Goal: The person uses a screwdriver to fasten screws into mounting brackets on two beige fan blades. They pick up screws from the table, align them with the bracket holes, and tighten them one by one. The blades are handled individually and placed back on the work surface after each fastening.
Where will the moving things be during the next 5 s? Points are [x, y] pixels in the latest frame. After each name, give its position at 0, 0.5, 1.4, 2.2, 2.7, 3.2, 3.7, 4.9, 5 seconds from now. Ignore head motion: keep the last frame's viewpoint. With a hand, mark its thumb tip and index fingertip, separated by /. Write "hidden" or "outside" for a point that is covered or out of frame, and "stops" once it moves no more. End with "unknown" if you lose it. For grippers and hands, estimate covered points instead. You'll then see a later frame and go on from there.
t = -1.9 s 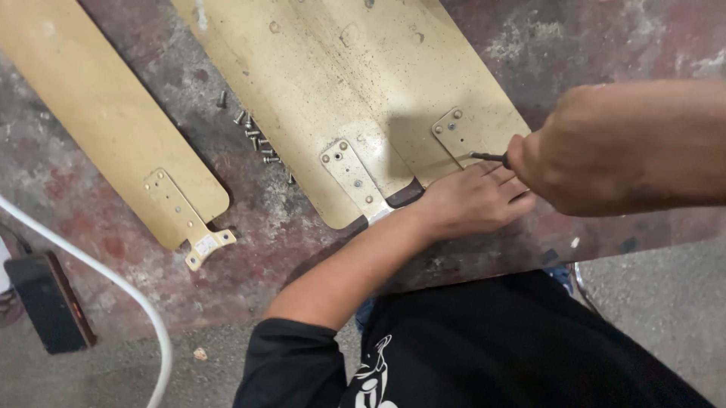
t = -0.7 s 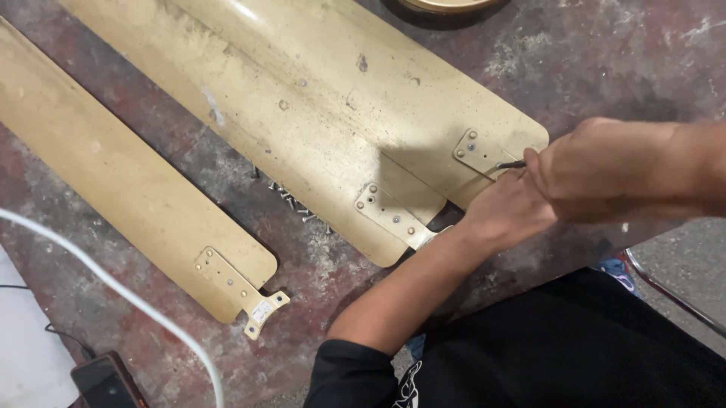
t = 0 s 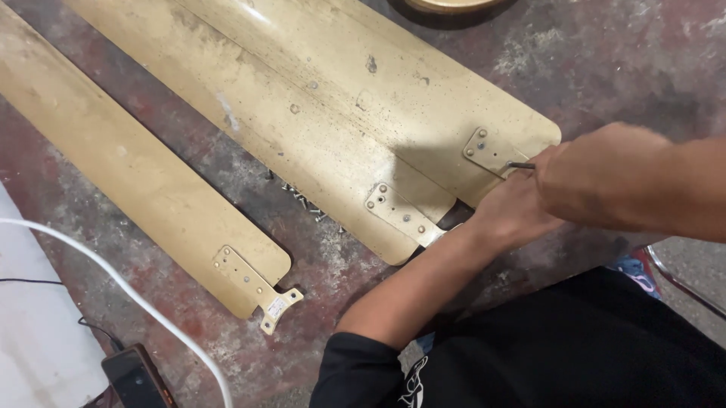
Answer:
dark-handled screwdriver: [531, 167] [519, 162] [553, 154] [540, 155] [571, 148] [565, 169] [529, 160] outside [707, 199]
left hand: [585, 198]/[578, 155] [563, 199]/[578, 165] [563, 198]/[576, 184] [565, 198]/[575, 186] [571, 193]/[584, 180] [581, 212]/[578, 176] [561, 198]/[571, 191] [582, 273]/[589, 226] [570, 267]/[553, 216]
right hand: [588, 193]/[585, 167] [558, 185]/[546, 167] [596, 164]/[568, 139] [571, 173]/[595, 147] [580, 179]/[577, 139] [601, 197]/[565, 171] [578, 178]/[573, 171] [691, 166]/[679, 164] [678, 185]/[667, 182]

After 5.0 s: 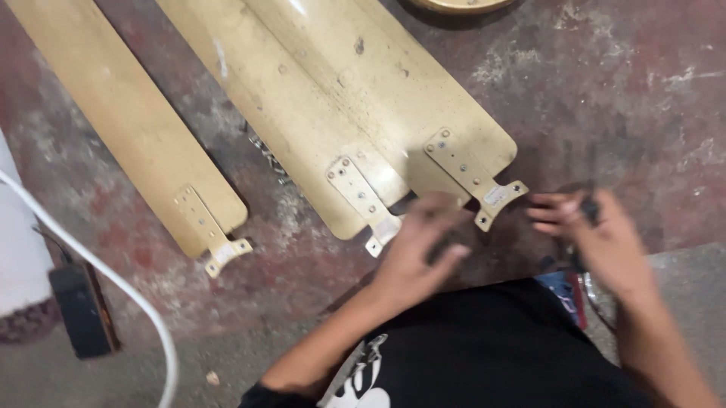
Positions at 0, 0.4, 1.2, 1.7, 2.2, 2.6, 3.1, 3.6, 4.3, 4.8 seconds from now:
dark-handled screwdriver: [588, 213] [541, 212] [676, 182] [646, 179] [615, 175] [484, 132] [496, 129] [489, 131] [476, 159] [469, 147]
beige fan blade: [388, 77] [403, 105] outside hidden hidden hidden [660, 109] [660, 109] hidden hidden
beige fan blade: [281, 100] [281, 100] [281, 100] [281, 100] [327, 140] [404, 78] [412, 70] [401, 73] [385, 117] [378, 114]
left hand: [464, 251]/[456, 205] [424, 222]/[388, 192] [565, 150]/[537, 87] [297, 218]/[271, 203] [311, 191]/[304, 166] [356, 157]/[343, 123] [441, 165]/[404, 113] [439, 167]/[405, 121] [398, 176]/[416, 162] [396, 175]/[416, 164]
right hand: [567, 198]/[562, 196] [537, 174]/[525, 171] [692, 153]/[702, 122] [614, 160]/[624, 148] [541, 207]/[571, 153] [450, 142]/[467, 128] [470, 138]/[474, 112] [460, 144]/[469, 112] [488, 170]/[474, 150] [479, 154]/[475, 137]

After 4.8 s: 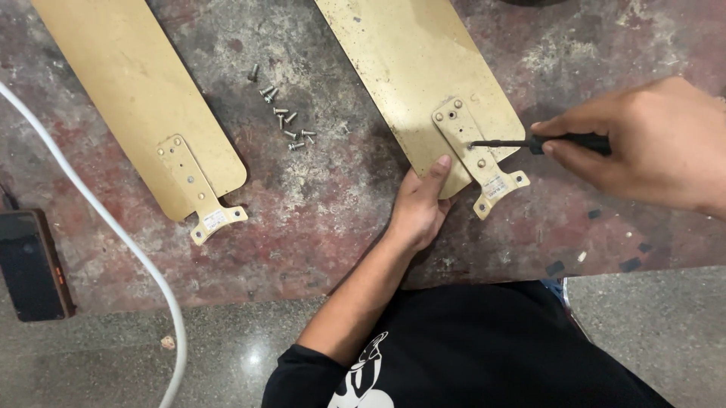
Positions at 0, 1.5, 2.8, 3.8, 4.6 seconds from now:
dark-handled screwdriver: [542, 144] [525, 136] [506, 137] [499, 134] [500, 138]
beige fan blade: [420, 79] [398, 45] [390, 48] [392, 50] [387, 42]
left hand: [442, 157]/[459, 147] [447, 153]/[462, 142] [449, 152]/[465, 141] [447, 150]/[466, 134] [447, 147]/[463, 129]
right hand: [554, 155]/[550, 134] [545, 137]/[557, 123] [546, 150]/[557, 140] [553, 145]/[539, 121] [533, 170]/[552, 166]

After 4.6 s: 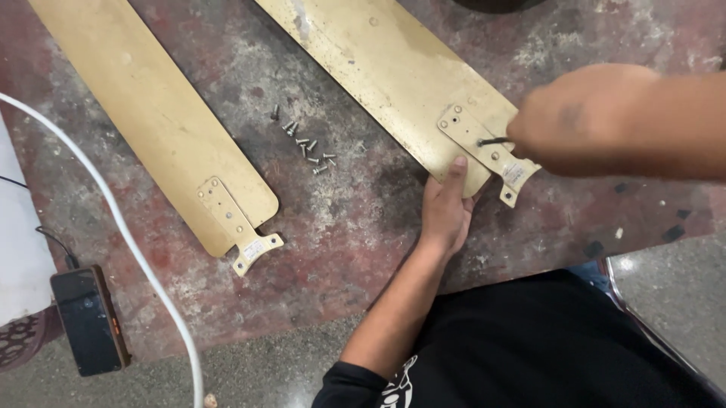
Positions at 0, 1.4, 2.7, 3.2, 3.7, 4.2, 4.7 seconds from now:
dark-handled screwdriver: [505, 141] [513, 128] [508, 133] [520, 160] [540, 160] [638, 132] [596, 177]
beige fan blade: [391, 77] [396, 78] [393, 77] [400, 81] [411, 73] [496, 36] [492, 27]
left hand: [458, 159]/[469, 142] [458, 160]/[471, 144] [458, 159]/[471, 145] [457, 157]/[466, 142] [440, 160]/[465, 138] [522, 125]/[501, 97] [545, 138]/[520, 79]
right hand: [542, 163]/[559, 156] [526, 135]/[540, 121] [561, 138]/[541, 120] [561, 131]/[575, 123] [499, 204]/[536, 147] [588, 130]/[603, 131] [571, 136]/[555, 130]

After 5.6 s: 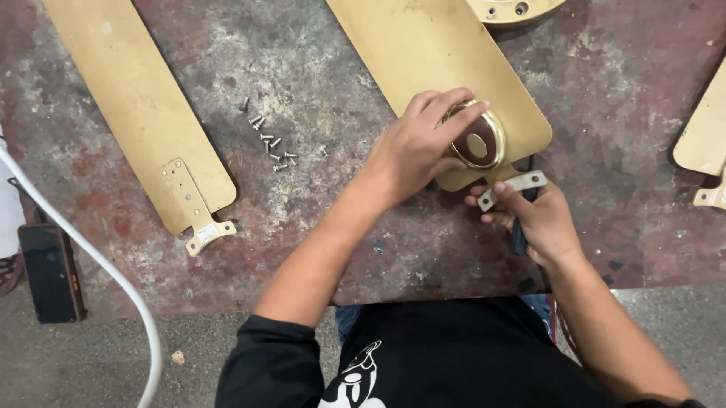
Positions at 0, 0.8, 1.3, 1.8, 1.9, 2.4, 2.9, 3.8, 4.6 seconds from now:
dark-handled screwdriver: [522, 224] [516, 192] [509, 208] [543, 176] [529, 178] [532, 198] [524, 184] [523, 184] [515, 184]
beige fan blade: [433, 66] [411, 95] [406, 107] [409, 113] [413, 114] [410, 120] [408, 121] [407, 116] [413, 121]
left hand: [461, 170]/[488, 104] [442, 189]/[434, 141] [427, 175]/[432, 159] [423, 179]/[429, 160] [423, 180]/[429, 163] [415, 181]/[419, 162] [417, 178]/[422, 162] [418, 181]/[422, 163] [316, 197]/[309, 176]
right hand: [501, 183]/[489, 181] [521, 200]/[524, 203] [505, 208]/[506, 199] [529, 167]/[540, 167] [517, 163]/[525, 172] [527, 182]/[518, 188] [514, 177]/[522, 183] [516, 173]/[483, 152] [495, 178]/[489, 162]

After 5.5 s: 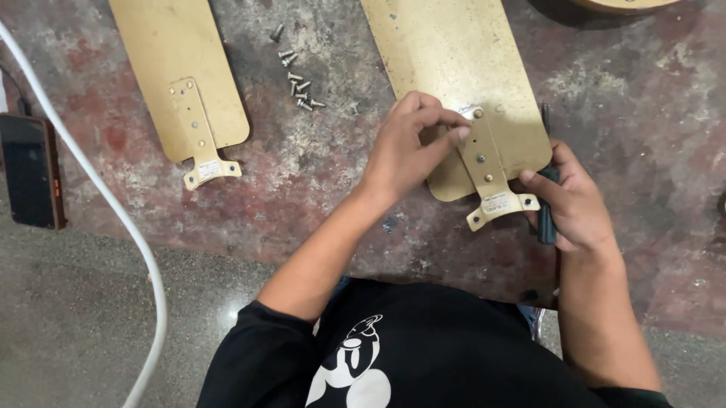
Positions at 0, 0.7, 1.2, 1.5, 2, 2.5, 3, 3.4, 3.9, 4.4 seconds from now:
dark-handled screwdriver: [548, 181] [596, 170] [595, 171] [589, 176] [552, 177] [587, 171] [549, 176] [533, 138] [525, 135] [525, 133]
beige fan blade: [454, 79] [460, 76] [460, 76] [460, 76] [439, 78] [449, 79] stops
left hand: [465, 137]/[463, 124] [477, 124]/[472, 116] [482, 131]/[468, 99] [420, 145]/[382, 102] [427, 134]/[422, 106] [450, 169]/[438, 119] [476, 172]/[475, 110] [474, 167]/[467, 106] stops
right hand: [525, 171]/[526, 149] [569, 166]/[585, 142] [566, 167]/[579, 146] [560, 174]/[576, 157] [530, 179]/[536, 155] [581, 187]/[597, 160] [568, 204]/[565, 176] [557, 169]/[550, 138] [547, 167]/[541, 137] [545, 168]/[536, 137]

